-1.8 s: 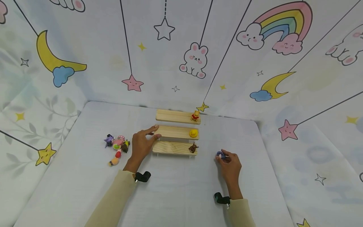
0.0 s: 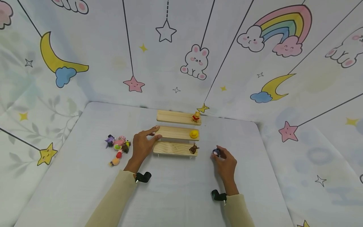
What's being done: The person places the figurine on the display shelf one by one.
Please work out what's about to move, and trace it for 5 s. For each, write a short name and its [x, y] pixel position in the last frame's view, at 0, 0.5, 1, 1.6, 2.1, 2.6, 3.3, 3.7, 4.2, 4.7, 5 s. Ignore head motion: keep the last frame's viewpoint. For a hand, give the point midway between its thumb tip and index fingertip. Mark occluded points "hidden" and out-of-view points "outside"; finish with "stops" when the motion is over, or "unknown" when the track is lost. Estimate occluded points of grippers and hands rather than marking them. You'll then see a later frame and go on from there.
blue and white figurine with pointed hat: [217, 152] [217, 145] [216, 136] [215, 128] [212, 123] [208, 117] [199, 110] [191, 111] [183, 113] [179, 116] [179, 116]
right hand: [216, 151] [216, 143] [215, 134] [214, 126] [211, 120] [208, 115] [198, 108] [190, 109] [182, 111] [178, 114] [178, 115]

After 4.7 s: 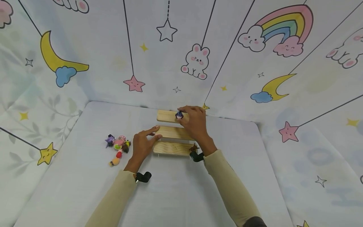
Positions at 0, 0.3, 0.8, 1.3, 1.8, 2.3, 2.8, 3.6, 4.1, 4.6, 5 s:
left hand: [161, 131] [161, 131] [161, 131] [161, 131] [161, 131] [161, 131] [161, 131] [161, 131] [161, 131] [148, 134] [137, 135]
right hand: [179, 114] [179, 115] [178, 115] [178, 117] [178, 116] [180, 113] [196, 110] [199, 119] stops

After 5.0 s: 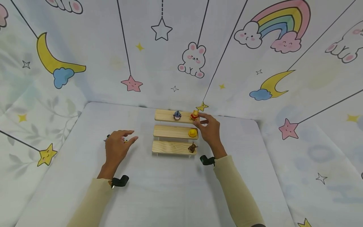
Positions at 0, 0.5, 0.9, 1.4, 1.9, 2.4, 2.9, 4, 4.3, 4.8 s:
purple figurine with pointed ears: [109, 141] [109, 141] [109, 141] [109, 141] [110, 139] [112, 136] [112, 136] [117, 126] [120, 121] [131, 116]
left hand: [135, 135] [118, 138] [108, 139] [104, 140] [109, 135] [112, 136] [113, 135] [118, 124] [122, 121] [133, 117]

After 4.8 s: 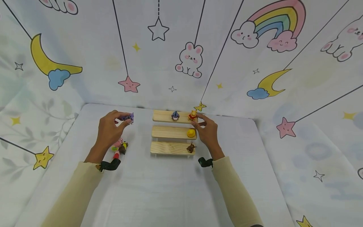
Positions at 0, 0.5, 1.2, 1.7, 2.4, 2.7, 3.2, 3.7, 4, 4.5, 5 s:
purple figurine with pointed ears: [128, 117] [137, 113] [152, 112] [159, 113] stops
left hand: [130, 118] [140, 114] [155, 111] [161, 112] [163, 112] [161, 113] [142, 115] [124, 124] [117, 133] [117, 143] [117, 143]

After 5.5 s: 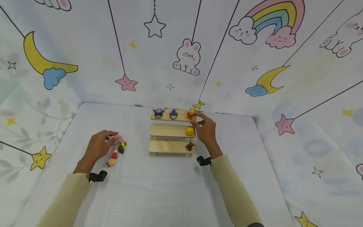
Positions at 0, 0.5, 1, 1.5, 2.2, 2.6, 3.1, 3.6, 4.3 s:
pink figurine with green and white hat: [117, 139] [119, 137] [119, 136] [120, 132] [128, 128] [136, 127] [149, 128] [164, 128] [174, 130]
left hand: [117, 136] [120, 133] [121, 135] [121, 130] [130, 126] [138, 125] [152, 126] [167, 127] [176, 128]

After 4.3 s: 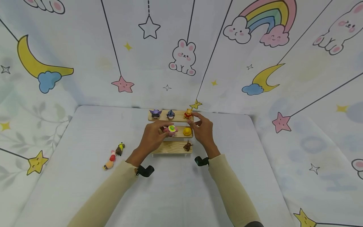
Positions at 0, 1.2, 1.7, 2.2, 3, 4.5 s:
yellow and dark brown figurine: [120, 149] [120, 149] [120, 149] [121, 148] [121, 148] [125, 143]
left hand: [174, 129] [169, 129] [155, 133] [137, 135] [123, 145] [127, 142]

